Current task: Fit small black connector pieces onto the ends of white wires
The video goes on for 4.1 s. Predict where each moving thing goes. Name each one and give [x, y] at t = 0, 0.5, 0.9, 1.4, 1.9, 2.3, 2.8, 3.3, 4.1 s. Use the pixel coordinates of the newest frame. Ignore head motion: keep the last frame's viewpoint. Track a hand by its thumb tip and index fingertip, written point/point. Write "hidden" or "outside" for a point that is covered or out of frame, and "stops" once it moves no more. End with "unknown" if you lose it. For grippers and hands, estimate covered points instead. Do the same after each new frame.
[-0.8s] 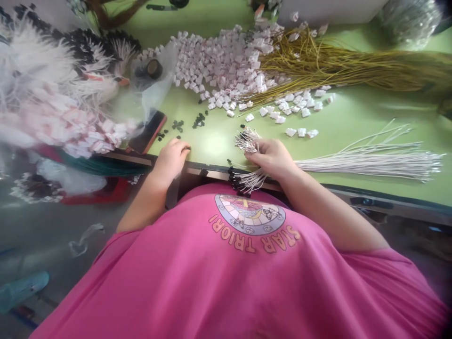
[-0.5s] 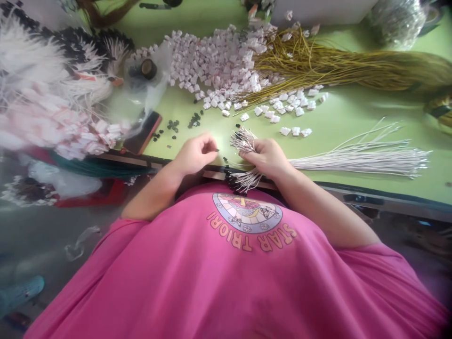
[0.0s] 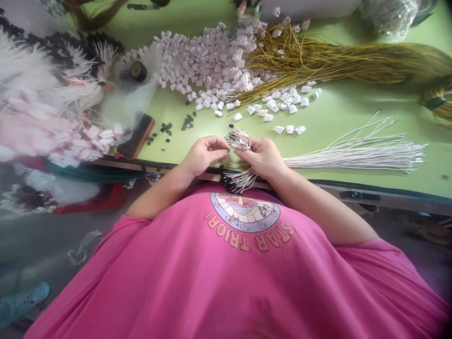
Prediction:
cluster of small black connectors: [167, 129] [167, 129] [167, 129] [167, 129] [167, 129] [165, 128] [181, 126] [192, 134] [192, 134]
left hand: [230, 154]/[227, 150] [231, 151]/[232, 149] [231, 149]/[231, 146] [234, 155]/[235, 154] [167, 143]/[169, 137] [167, 140]/[169, 134] [189, 136]/[184, 121] [188, 104]/[189, 100] [229, 157]/[228, 152]

